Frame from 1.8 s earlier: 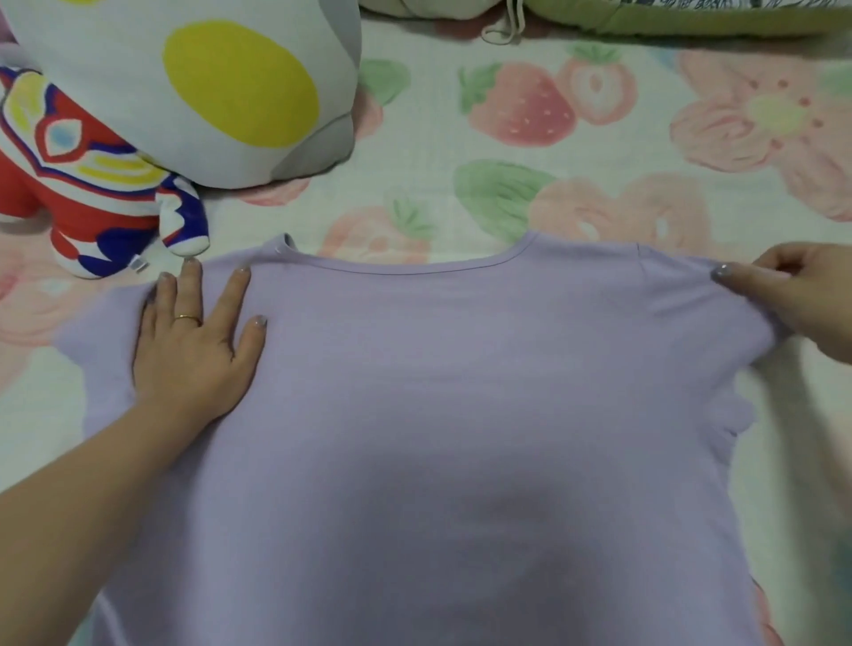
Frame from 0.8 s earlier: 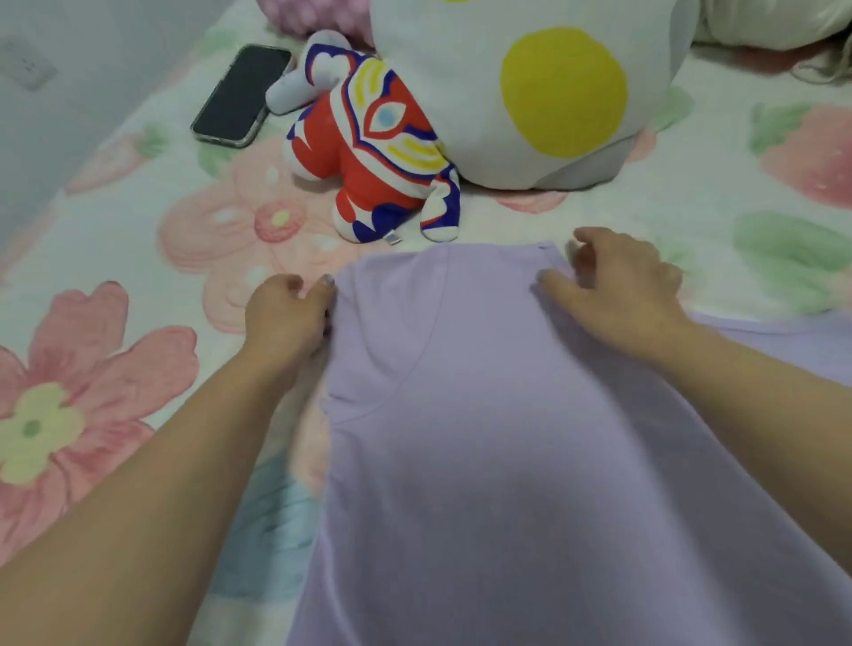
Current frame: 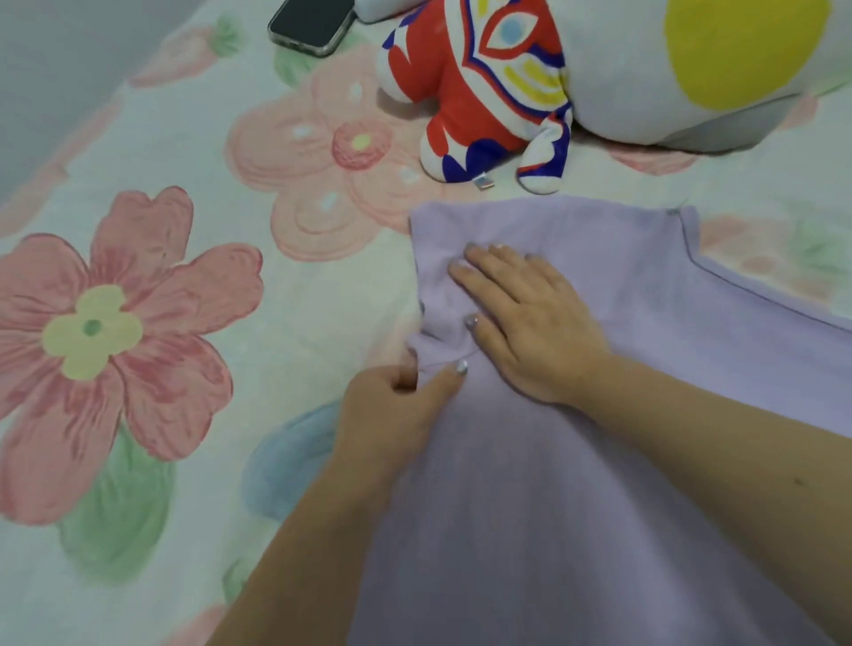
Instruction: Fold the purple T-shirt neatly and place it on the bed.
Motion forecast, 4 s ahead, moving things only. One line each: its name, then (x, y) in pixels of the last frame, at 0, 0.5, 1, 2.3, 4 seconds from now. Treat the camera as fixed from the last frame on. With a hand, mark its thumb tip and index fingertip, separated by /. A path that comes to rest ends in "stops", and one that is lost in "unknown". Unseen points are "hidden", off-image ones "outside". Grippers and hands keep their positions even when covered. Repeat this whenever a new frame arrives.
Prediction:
purple T-shirt: (612, 533) (641, 538) outside outside outside
left hand: (462, 362)/(445, 403) (400, 523)/(380, 531) outside outside (838, 362)/(766, 283)
right hand: (468, 310)/(454, 256) (445, 249)/(463, 214) (822, 323)/(801, 294) (711, 446)/(723, 372) outside

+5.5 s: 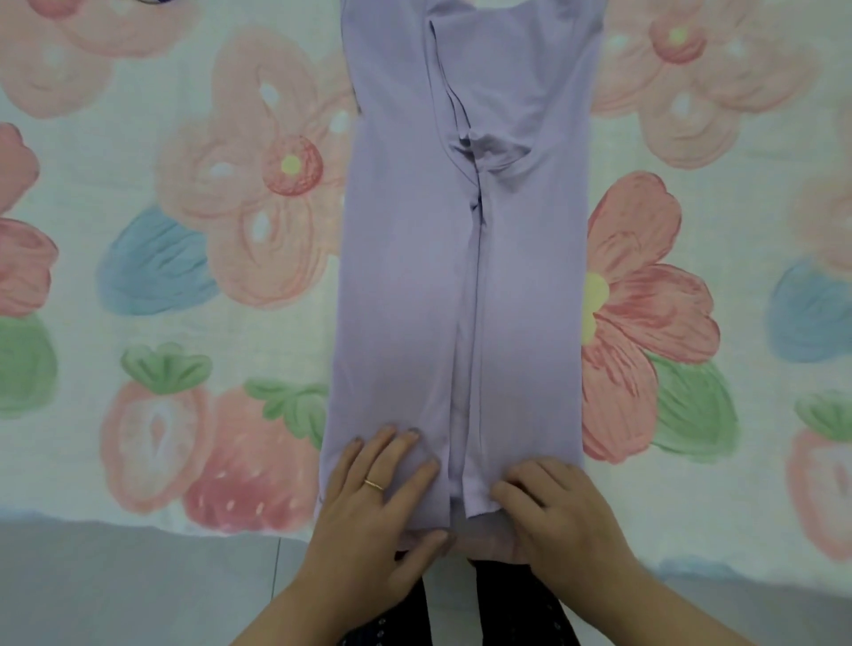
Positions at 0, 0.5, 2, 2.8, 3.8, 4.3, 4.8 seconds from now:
purple T-shirt: (463, 280) (469, 270) (481, 128) (503, 295) (489, 300) (481, 290) (494, 284)
left hand: (445, 527)/(431, 471) (379, 441)/(322, 331) (638, 126)/(547, 145) (364, 273)/(330, 230) (367, 192)/(364, 225) (343, 204)/(350, 232) (349, 243)/(342, 268)
right hand: (509, 489)/(505, 497) (533, 440)/(533, 414) (526, 214)/(529, 201) (573, 338)/(587, 321) (601, 218)/(610, 228) (582, 240)/(594, 235) (604, 250)/(614, 297)

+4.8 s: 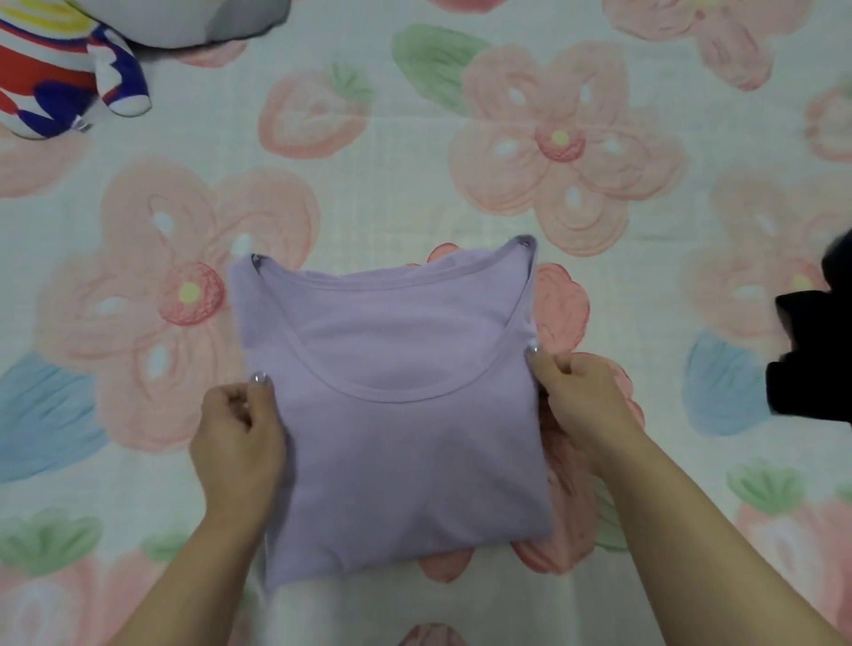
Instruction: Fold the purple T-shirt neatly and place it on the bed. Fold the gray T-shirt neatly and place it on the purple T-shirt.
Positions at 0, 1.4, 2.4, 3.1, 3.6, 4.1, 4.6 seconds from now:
purple T-shirt: (399, 416) (371, 430) outside hidden hidden hidden hidden
left hand: (257, 368)/(254, 391) (269, 380)/(230, 397) outside (341, 473)/(336, 430) (723, 485)/(779, 458) outside outside
right hand: (521, 345)/(535, 392) (487, 356)/(513, 370) outside (531, 422)/(557, 393) (766, 503)/outside (754, 487)/outside outside

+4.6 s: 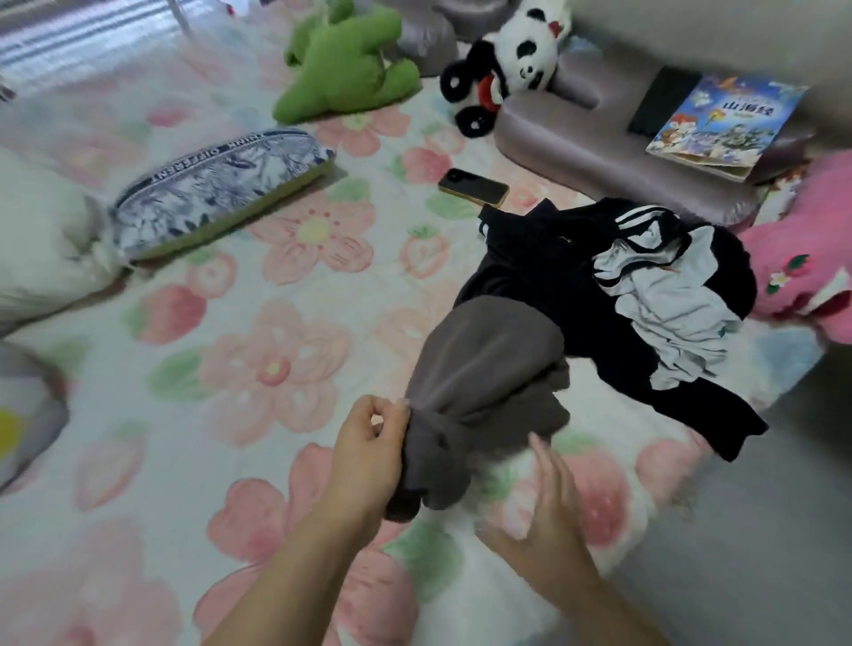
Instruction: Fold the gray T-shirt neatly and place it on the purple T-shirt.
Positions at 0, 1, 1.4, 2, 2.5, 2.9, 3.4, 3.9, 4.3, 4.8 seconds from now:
dark gray T-shirt: (479, 393) hidden hidden hidden hidden hidden outside outside outside outside

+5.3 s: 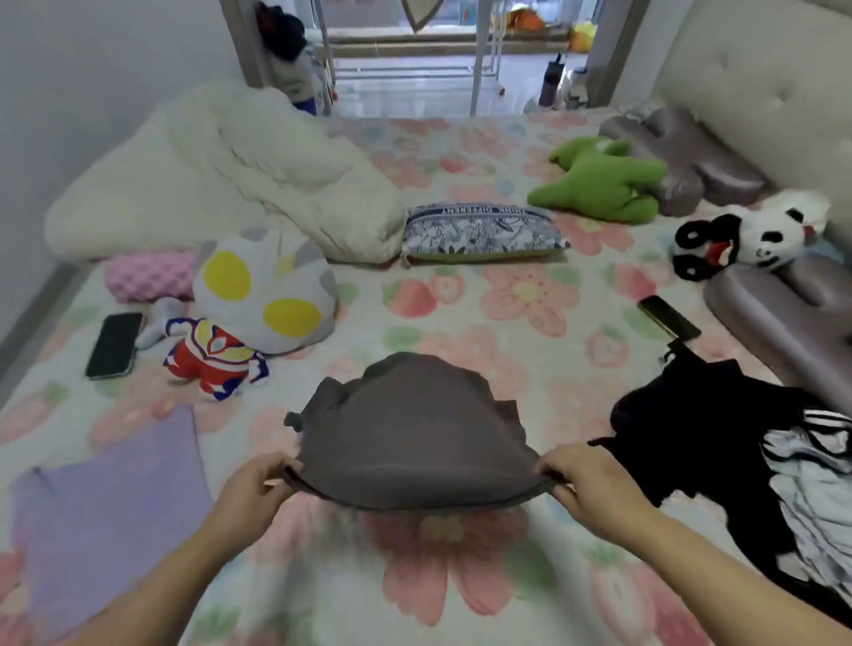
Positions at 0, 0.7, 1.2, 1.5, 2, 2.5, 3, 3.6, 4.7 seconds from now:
dark gray T-shirt: (415, 437) (418, 522) (423, 526) (423, 517) (422, 502) (426, 475) (418, 490) (424, 505) (435, 509)
left hand: (295, 488)/(305, 487) (350, 574)/(319, 570) (299, 456)/(281, 474) (319, 423)/(304, 428) (415, 420)/(412, 389) (391, 365)/(373, 367) (362, 426)/(354, 402) (301, 409)/(275, 412) (339, 589)/(302, 588)
right hand: (547, 482)/(538, 477) (506, 560)/(518, 578) (533, 454)/(547, 455) (514, 419)/(526, 423) (419, 403)/(420, 377) (438, 363)/(448, 360) (450, 428)/(456, 404) (531, 394)/(552, 399) (465, 553)/(485, 539)

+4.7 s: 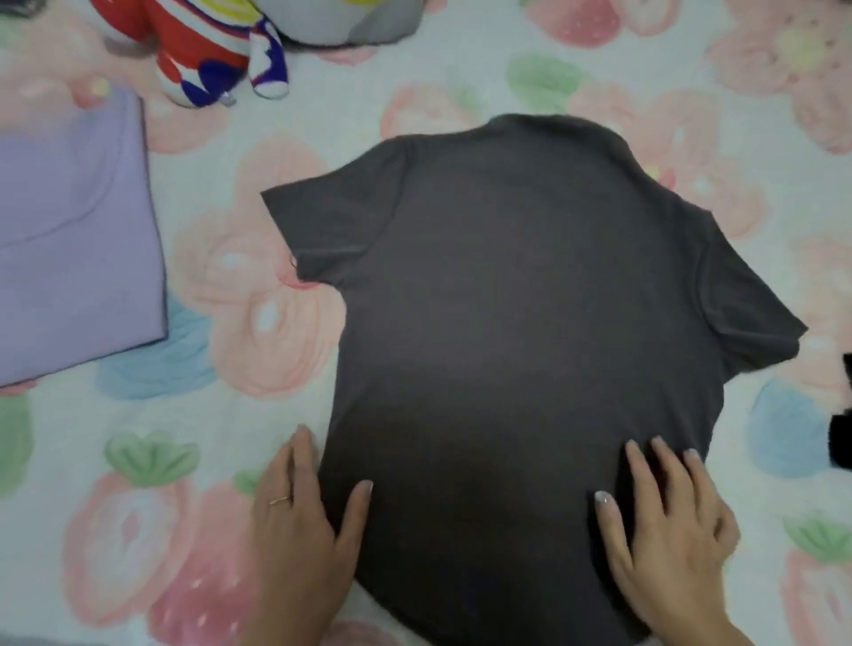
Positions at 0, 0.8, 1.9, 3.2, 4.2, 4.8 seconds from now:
dark gray T-shirt: (526, 380) (513, 357) (562, 372) (520, 361) (514, 364) (562, 253)
left hand: (366, 466)/(306, 439) (384, 434)/(378, 417) (516, 162)/(525, 109) (555, 257)/(533, 188) (505, 370)/(499, 300) (532, 148)/(465, 103)
right hand: (598, 475)/(616, 453) (370, 196)/(374, 186) (610, 257)/(634, 252) (557, 400)/(618, 332) (549, 498)/(558, 442) (690, 212)/(655, 211)

